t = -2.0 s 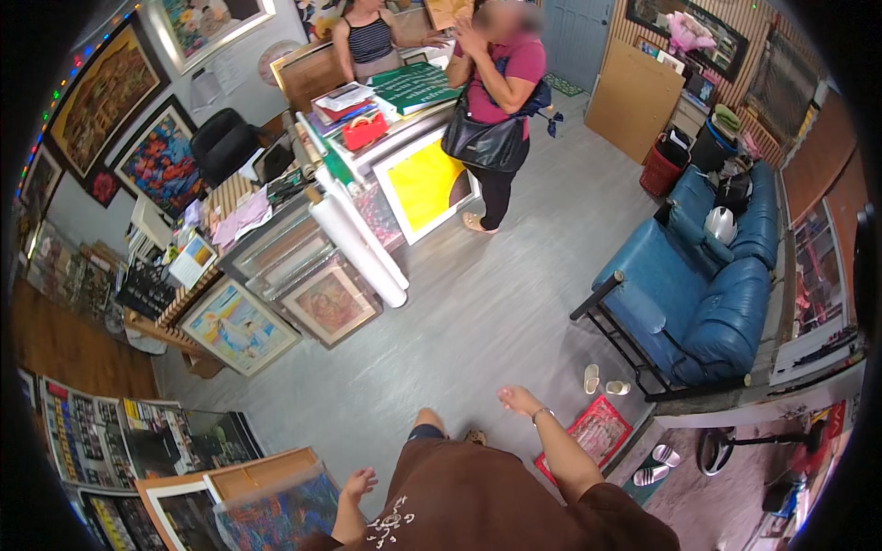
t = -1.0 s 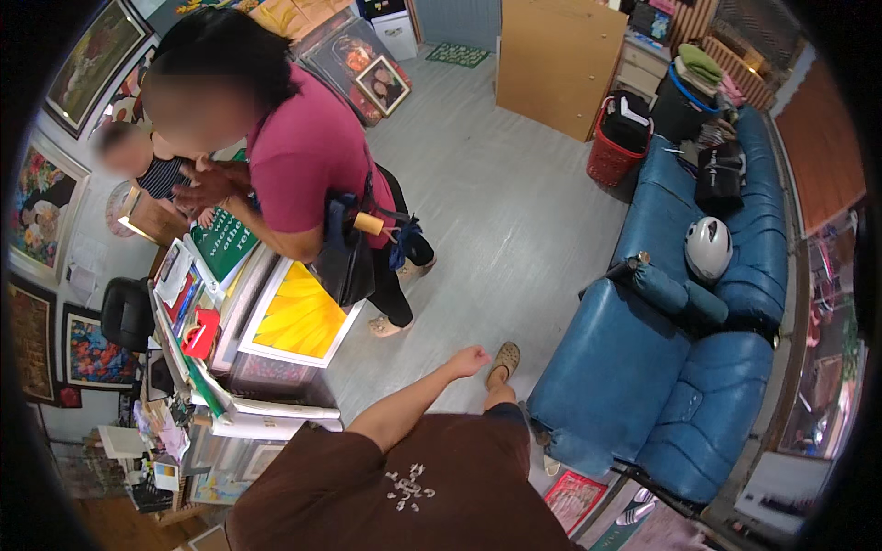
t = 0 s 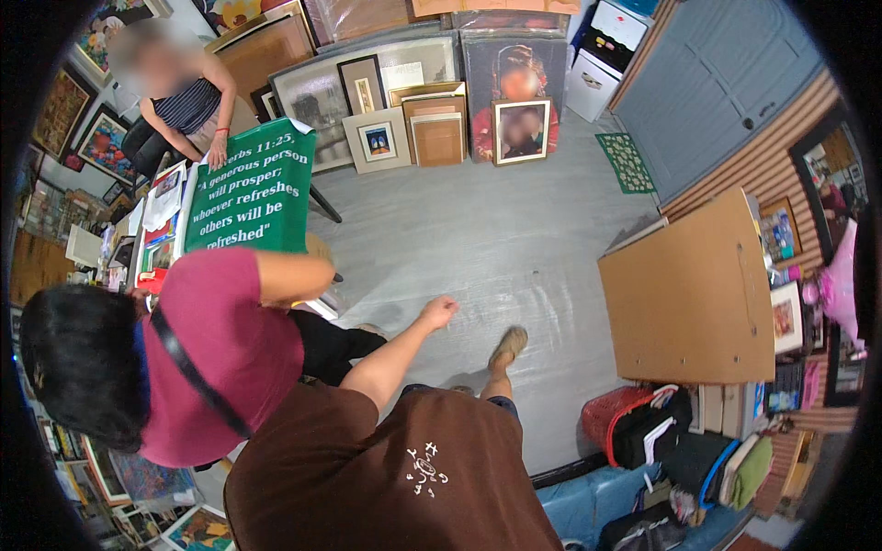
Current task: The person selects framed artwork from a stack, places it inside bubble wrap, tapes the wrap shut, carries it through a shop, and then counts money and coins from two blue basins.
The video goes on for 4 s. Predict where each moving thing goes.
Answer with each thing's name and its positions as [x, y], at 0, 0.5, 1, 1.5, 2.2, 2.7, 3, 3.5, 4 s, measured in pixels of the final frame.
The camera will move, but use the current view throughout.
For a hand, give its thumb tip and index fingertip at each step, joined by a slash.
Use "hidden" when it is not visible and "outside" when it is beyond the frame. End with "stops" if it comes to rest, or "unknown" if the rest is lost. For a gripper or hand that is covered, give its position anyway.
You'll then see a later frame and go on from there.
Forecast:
small white frames with brown backing: [437, 139] [437, 139] [437, 139] [437, 139] [436, 148] [429, 143] [441, 162] [436, 162] [422, 164]
left hand: [459, 306]/[455, 308] [429, 298]/[428, 310] [404, 170]/[405, 179] [410, 184]/[411, 190] [439, 155]/[436, 168] [434, 133]/[430, 157] [443, 157]/[437, 168] [439, 156]/[437, 167] [424, 160]/[423, 170]
right hand: [504, 462]/[502, 463] [594, 264]/[595, 271] [492, 145]/[494, 146] [440, 125]/[440, 122] [441, 125]/[437, 119] [441, 128]/[438, 127] [435, 111]/[433, 102] [432, 115]/[434, 112] [430, 102]/[431, 100]

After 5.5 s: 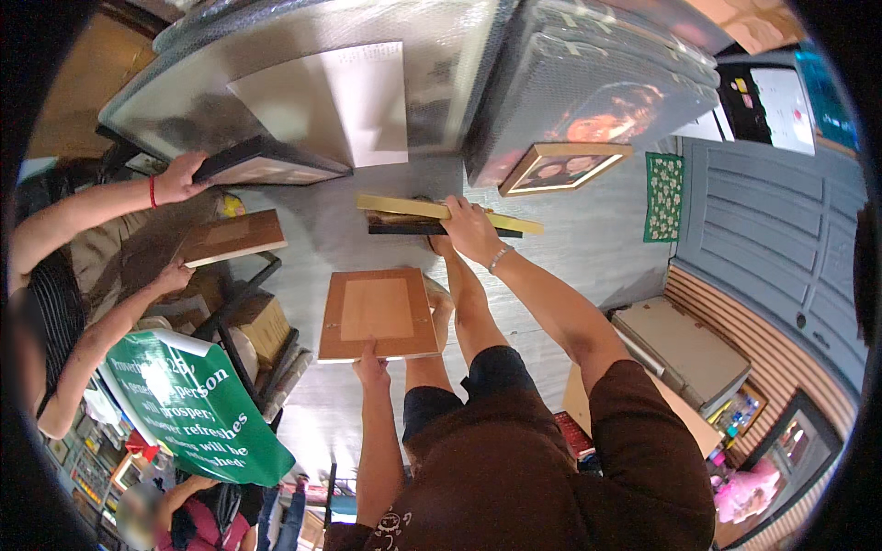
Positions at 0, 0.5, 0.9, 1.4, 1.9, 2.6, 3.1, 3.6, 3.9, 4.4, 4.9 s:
small white frames with brown backing: [378, 314] [416, 321] [477, 303] [536, 275] [550, 262] [561, 223] [548, 213] [556, 201] stops
black frame with brown backing: [427, 226] [517, 243] [556, 223] [558, 192] [568, 212] [558, 191] stops
gold picture frame: [444, 214] [537, 232] [575, 208] [573, 173] stops
white mat board sheet: [338, 105] [338, 105] [338, 105] [338, 105] [338, 105] [338, 105] [338, 105] [338, 105] [338, 105] [338, 105] [314, 140]
left hand: [371, 338]/[366, 339] [409, 343]/[400, 346] [469, 328]/[458, 332] [534, 298]/[521, 300] [548, 279]/[538, 283] [556, 226]/[549, 231] [553, 208]/[549, 215] [568, 191]/[551, 200] [546, 227]/[527, 223] [349, 283]/[354, 285] [304, 201]/[296, 200]
right hand: [446, 228]/[451, 224] [544, 249]/[545, 245] [584, 217]/[583, 214] [585, 186]/[582, 179] [587, 210]/[586, 205] [578, 183]/[574, 175] [588, 189]/[579, 175] [604, 232]/[600, 224] [602, 236]/[598, 230] [414, 93]/[407, 67] [349, 119]/[350, 117]

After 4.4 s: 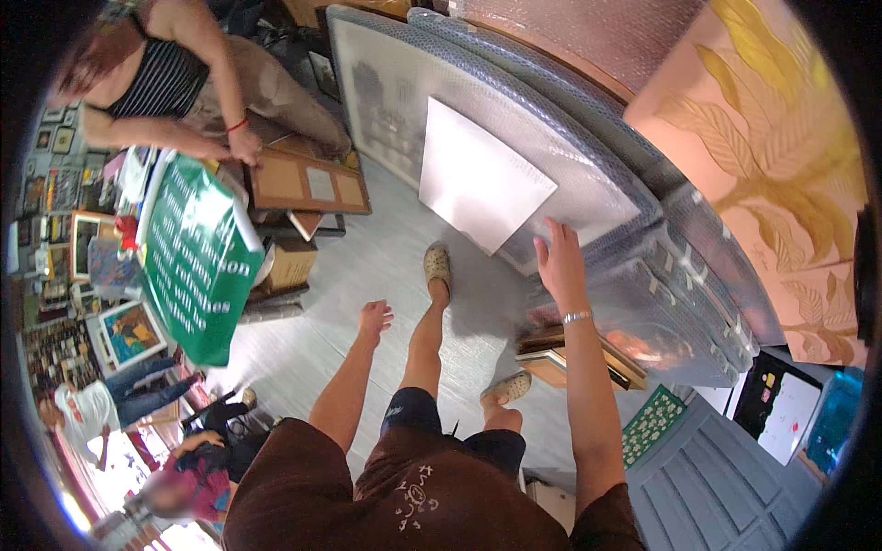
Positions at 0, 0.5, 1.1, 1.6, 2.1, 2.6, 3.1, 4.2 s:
white mat board sheet: [480, 176] [452, 193] [636, 291] [847, 297] hidden [796, 286] [767, 259] [781, 263]
left hand: [386, 299]/[386, 303] [412, 225]/[407, 217] [526, 257]/[531, 243] [826, 251]/[806, 236] [815, 235]/[804, 223] unknown
right hand: [540, 235]/[552, 215] [488, 205]/[490, 203] [805, 403]/[818, 377] unknown

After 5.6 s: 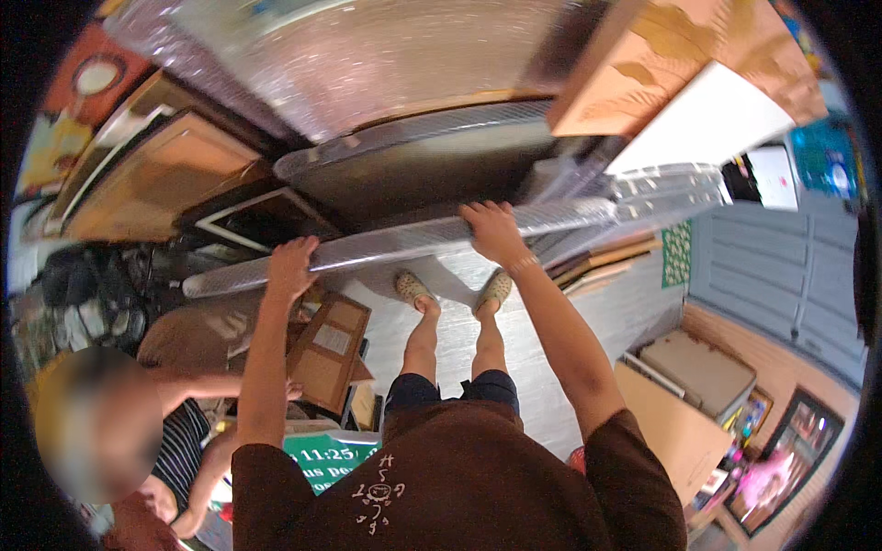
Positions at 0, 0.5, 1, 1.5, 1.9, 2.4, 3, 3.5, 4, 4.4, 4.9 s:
large black-framed picture in bubble wrap: [400, 245] [380, 286] [357, 293] [375, 301] [373, 317] [404, 364] [475, 391] [526, 378] [531, 400] [527, 427] [467, 457]
left hand: [314, 270]/[312, 243] [329, 314]/[330, 292] [332, 314]/[337, 297] [335, 337]/[344, 315] [333, 355]/[341, 335] [367, 387]/[379, 373] [525, 417]/[532, 412] [597, 419]/[600, 417] [588, 465]/[579, 467] [541, 496]/[543, 492] [537, 513]/[539, 509]
right hand: [477, 233]/[463, 213] [457, 249]/[472, 235] [392, 272]/[409, 271] [383, 300]/[405, 301] [388, 326]/[407, 323] [425, 362]/[447, 364] [565, 396]/[567, 389] [627, 382]/[633, 379] [618, 392]/[627, 385] [601, 419]/[612, 411] [533, 457]/[541, 445]

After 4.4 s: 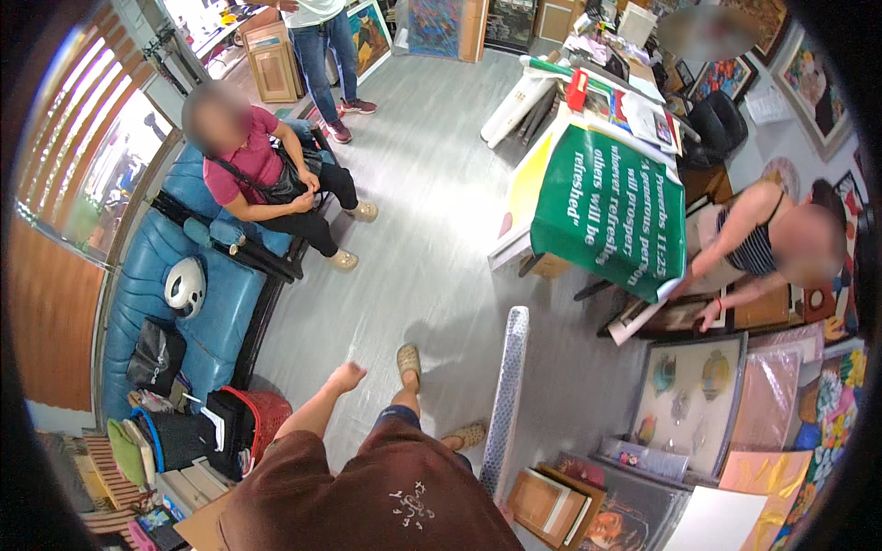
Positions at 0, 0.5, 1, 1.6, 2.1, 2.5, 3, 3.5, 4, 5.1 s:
large black-framed picture in bubble wrap: [506, 406] [492, 324] [456, 222] [442, 140] [441, 92] [439, 73] [426, 33] [417, 17] [426, 11] [434, 12]
left hand: [372, 372]/[362, 374] [308, 338]/[304, 343] [332, 250]/[330, 255] [349, 210]/[347, 219] [363, 107]/[362, 115] [382, 68]/[382, 64] [420, 26]/[428, 22] [402, 13]/[412, 9] [399, 9]/[406, 6] [418, 10]/[421, 8]
right hand: [514, 489]/[506, 502] [508, 404]/[503, 416] [476, 285]/[465, 296] [462, 165]/[453, 177] [452, 100]/[450, 112] [447, 81]/[443, 88] [437, 44]/[437, 48] [433, 20]/[436, 26] [438, 13]/[444, 19] [455, 12]/[461, 15]

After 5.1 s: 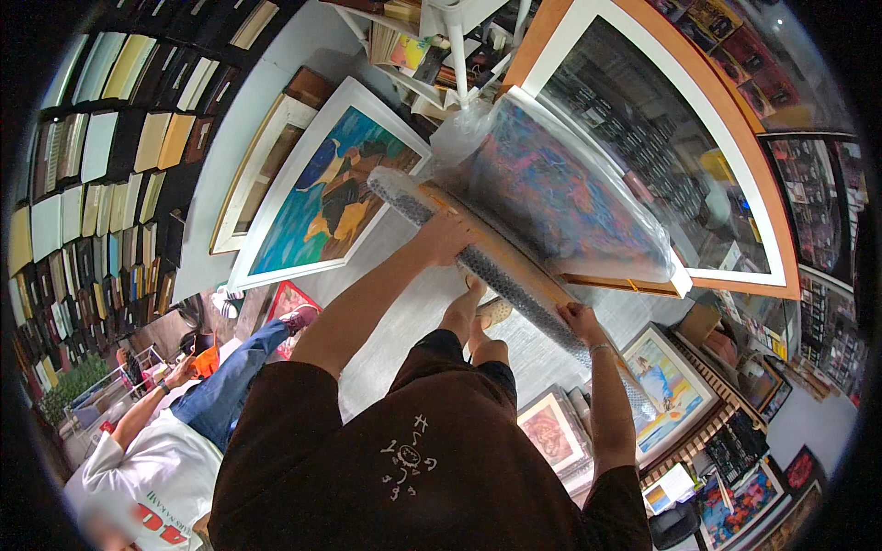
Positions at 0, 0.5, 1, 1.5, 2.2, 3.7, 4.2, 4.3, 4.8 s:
large black-framed picture in bubble wrap: [503, 273] [523, 232] [481, 227] [439, 222] [444, 215] [532, 187] [522, 175] [518, 173] [498, 203]
left hand: [455, 256]/[472, 238] [493, 215]/[509, 200] [436, 182]/[415, 156] [405, 201]/[389, 185] [412, 199]/[405, 180] [435, 105]/[438, 122] [439, 119]/[430, 110] [439, 117]/[429, 110] [388, 153]/[388, 163]
right hand: [558, 306]/[567, 317] [599, 257]/[600, 259] [513, 260]/[518, 240] [404, 189]/[416, 196] [404, 180]/[409, 185] [502, 230]/[489, 191] [570, 200]/[577, 187] [587, 219]/[598, 201] [582, 272]/[597, 246]

